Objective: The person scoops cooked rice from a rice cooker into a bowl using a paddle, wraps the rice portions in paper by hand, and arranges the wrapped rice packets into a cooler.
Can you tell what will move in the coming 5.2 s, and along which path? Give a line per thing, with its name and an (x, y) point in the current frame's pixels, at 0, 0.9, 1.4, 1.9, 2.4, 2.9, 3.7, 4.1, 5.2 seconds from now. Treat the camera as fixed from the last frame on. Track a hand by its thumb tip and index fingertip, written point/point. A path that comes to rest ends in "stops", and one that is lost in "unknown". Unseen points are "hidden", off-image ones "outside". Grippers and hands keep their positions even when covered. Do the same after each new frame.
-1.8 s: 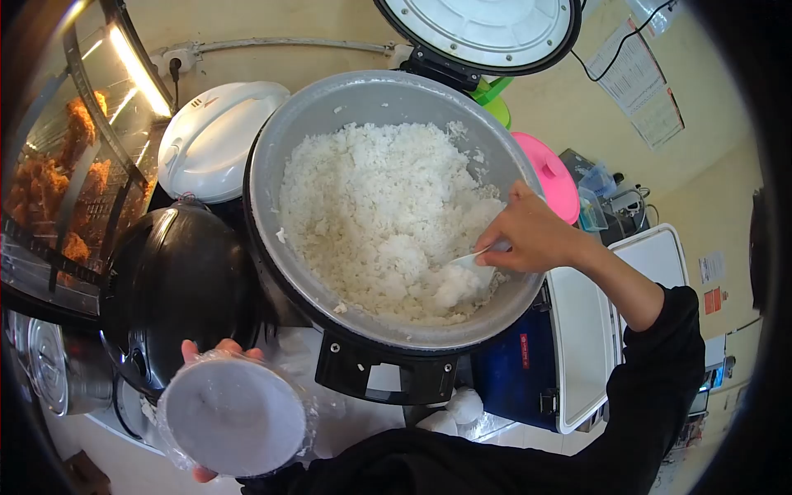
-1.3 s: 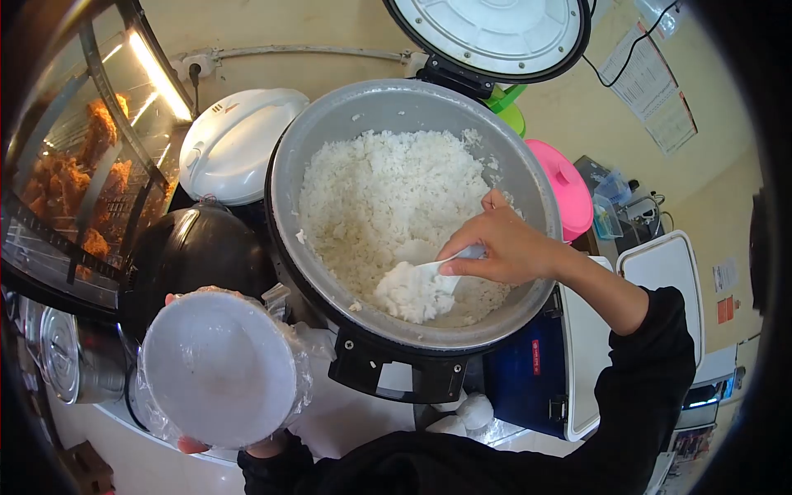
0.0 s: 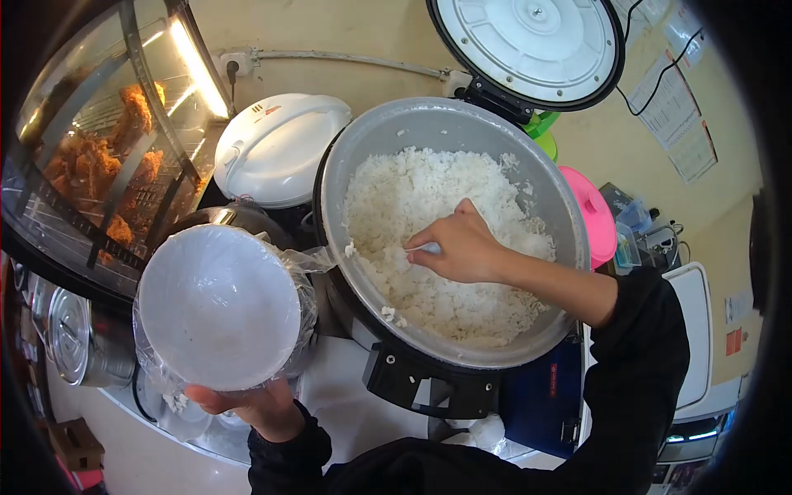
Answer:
white rice paddle: (418, 250) (468, 190) (501, 244) (464, 285) (491, 234) (517, 139) (399, 251) (408, 265) (531, 275)
plastic-lined white bowl: (220, 308) (418, 261) (259, 313) (241, 315) (293, 274) (381, 281) (206, 314) (222, 313) (494, 300)
molded rice portion: hidden (416, 259) (264, 304) (246, 306) (293, 273) (395, 273) (212, 301) (228, 300) (496, 284)
left hand: (180, 401)/(176, 312) (296, 277)/(372, 179) (178, 413)/(196, 292) (201, 401)/(174, 316) (211, 361)/(225, 252) (250, 368)/(312, 221) (171, 406)/(175, 290) (175, 382)/(178, 285) (491, 340)/(450, 236)
right hand: (413, 260)/(412, 256) (562, 219)/(542, 176) (525, 242)/(518, 238) (476, 294)/(463, 292) (514, 238)/(497, 231) (612, 194)/(593, 159) (424, 254)/(414, 250) (423, 273)/(415, 267) (577, 340)/(583, 282)

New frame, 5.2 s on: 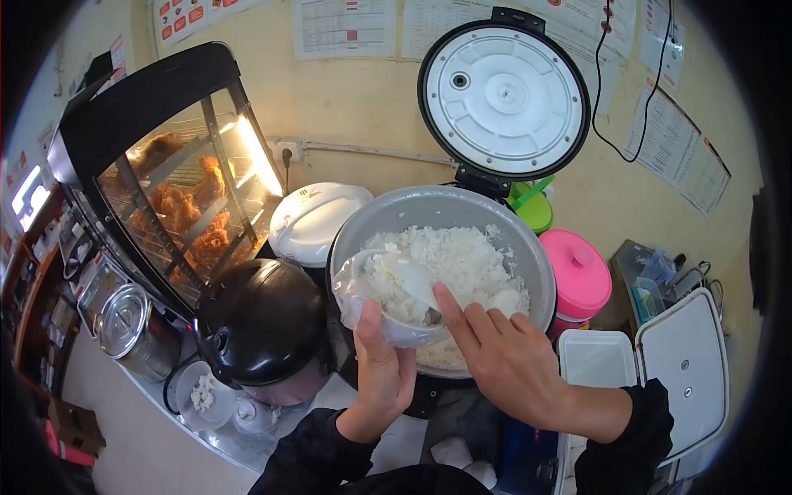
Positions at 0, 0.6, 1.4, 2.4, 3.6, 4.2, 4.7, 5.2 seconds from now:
white rice paddle: (415, 282) (448, 276) (452, 331) (460, 356) (468, 354) (405, 283) (420, 303) (483, 325)
plastic-lined white bowl: (394, 297) (429, 313) (426, 348) (405, 344) (274, 332) (362, 301) (378, 362) (337, 427)
molded rice portion: (394, 287) (425, 319) (426, 347) (405, 340) (277, 328) (359, 302) (375, 372) (334, 424)
left hand: (365, 299)/(381, 267) (353, 318)/(416, 269) (365, 317)/(429, 307) (329, 311)/(408, 298) (285, 373)/(223, 340) (303, 322)/(354, 272) (278, 339)/(372, 304) (237, 395)/(350, 355)
right hand: (481, 342)/(447, 284) (518, 347)/(489, 296) (514, 380)/(464, 349) (511, 379)/(473, 364) (465, 320)/(454, 318) (450, 345)/(411, 296) (486, 400)/(412, 370) (472, 464)/(448, 420)

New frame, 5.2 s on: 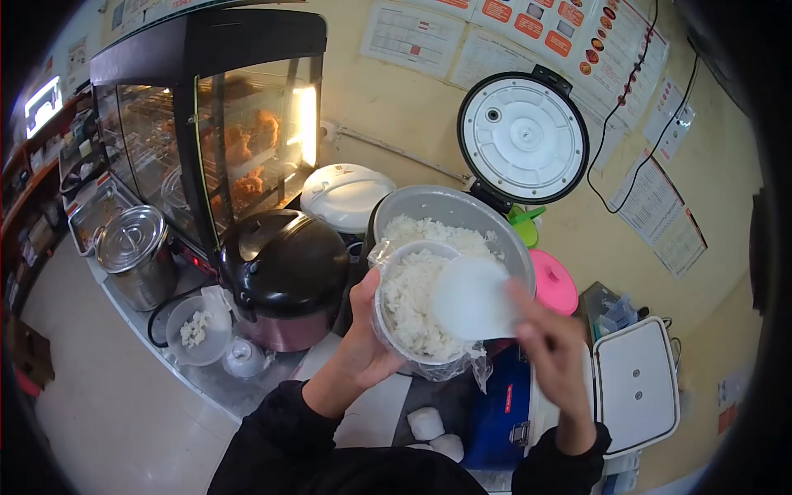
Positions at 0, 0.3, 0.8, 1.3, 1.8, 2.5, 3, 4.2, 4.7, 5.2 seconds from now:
white rice paddle: (479, 299) (428, 328) (432, 285) (428, 243) stops
plastic-lined white bowl: (423, 303) (401, 337) (340, 352) (344, 378) (389, 423) (341, 391) (441, 389) stops
molded rice portion: (418, 303) (392, 343) (320, 359) (329, 381) (383, 422) (358, 411) (341, 402) (341, 402) (331, 420) (337, 411)
left hand: (364, 262)/(432, 259) (357, 331)/(405, 288) (255, 318)/(330, 308) (260, 358)/(316, 343) (325, 437)/(319, 398) unknown
right hand: (515, 325)/(505, 287) (430, 374)/(419, 340) (415, 341)/(396, 317) (355, 369)/(344, 350) (411, 418)/(392, 405) (320, 392)/(346, 381) (436, 383)/(455, 382) (348, 438)/(349, 423) (362, 463)/(363, 461) (383, 437)/(383, 446)

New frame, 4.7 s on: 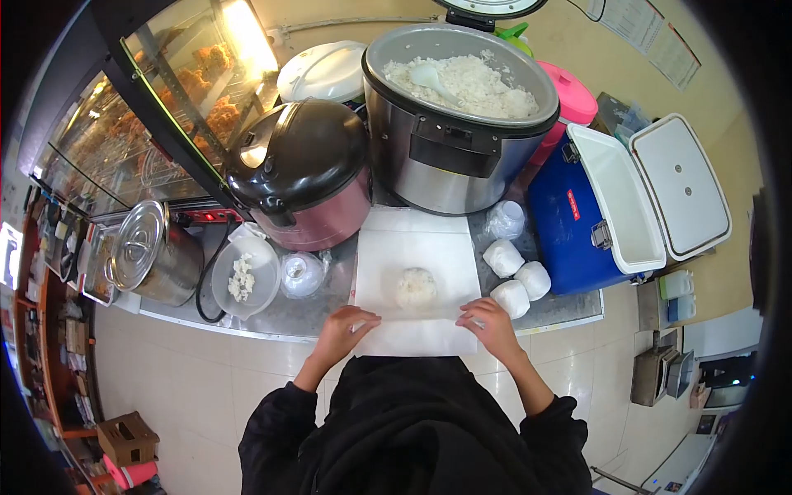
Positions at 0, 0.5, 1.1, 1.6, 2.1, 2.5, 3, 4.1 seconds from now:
left hand: (373, 322)/(373, 317) (365, 279)/(365, 285) (399, 326)/(393, 306) (349, 303)/(355, 297) (378, 246)/(371, 241) (373, 258)/(374, 252) (417, 333)/(420, 307) (392, 318)/(392, 295)
right hand: (463, 323)/(463, 319) (470, 288)/(473, 298) (413, 320)/(413, 289) (413, 317)/(413, 286) (424, 298)/(424, 270) (418, 251)/(421, 236) (421, 271)/(417, 266) (435, 320)/(439, 295)

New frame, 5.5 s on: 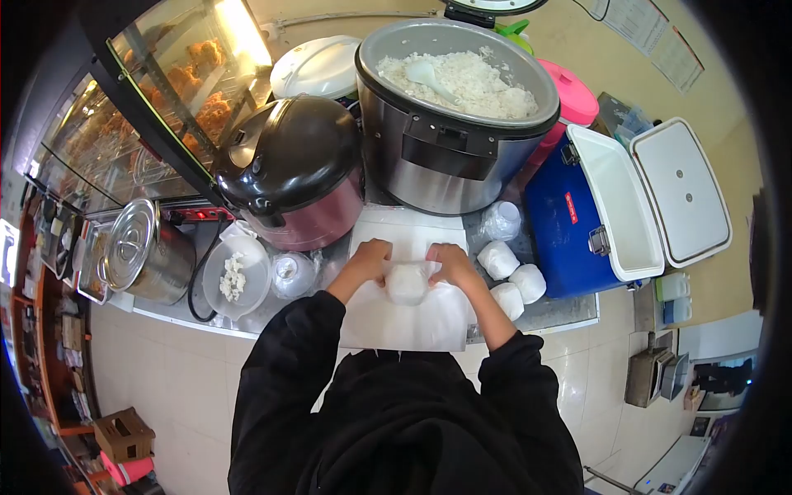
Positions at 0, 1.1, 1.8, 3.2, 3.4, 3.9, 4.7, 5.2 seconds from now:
white paper wrapper for rice packet: (406, 282) (395, 287) (459, 301) (556, 216) (549, 217) (556, 208) stops
paper-wrapped rice packet: (497, 260) (497, 260) (497, 260) (556, 202) (623, 155) (597, 178) (564, 206) (559, 205)
left hand: (378, 283)/(385, 258) (391, 317)/(387, 304) (448, 298)/(450, 280) (561, 216)/(549, 183) (620, 167)/(626, 135) (565, 211)/(574, 211) (562, 213)/(565, 203) (559, 209)/(562, 203)
right hand: (429, 280)/(432, 260) (379, 296)/(411, 276) (458, 327)/(475, 281) (557, 214)/(555, 210) (553, 208)/(556, 191) (569, 214)/(564, 206) (527, 302)/(521, 289) (429, 295)/(428, 291)

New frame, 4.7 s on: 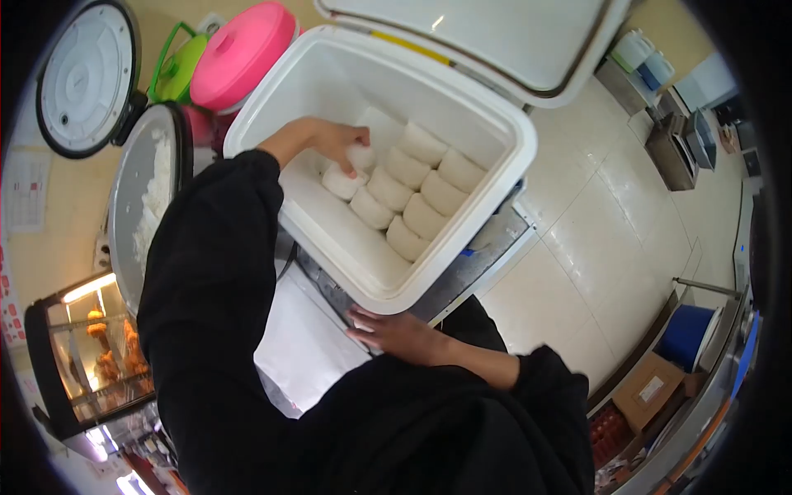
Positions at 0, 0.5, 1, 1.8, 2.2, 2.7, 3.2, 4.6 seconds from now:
paper-wrapped rice packet: (385, 283) (385, 283) (385, 283) (385, 283) (385, 283) (383, 292) (382, 301) (322, 78)
paper-wrapped rice packet: hidden hidden (492, 329) (404, 179) (374, 135) (375, 133) (366, 133) hidden
left hand: (351, 183)/(365, 145) (350, 175)/(363, 147) (356, 171)/(364, 150) (348, 181)/(370, 150) (357, 114)/(365, 100) (351, 144)/(366, 129) (353, 149)/(369, 122) (351, 151)/(357, 134)
right hand: (369, 335)/(352, 329) (349, 316)/(348, 311) (492, 362)/(489, 309) (363, 141)/(356, 109) (353, 121)/(355, 115) (369, 287)/(366, 274) (366, 303)/(362, 282) (320, 94)/(302, 49)

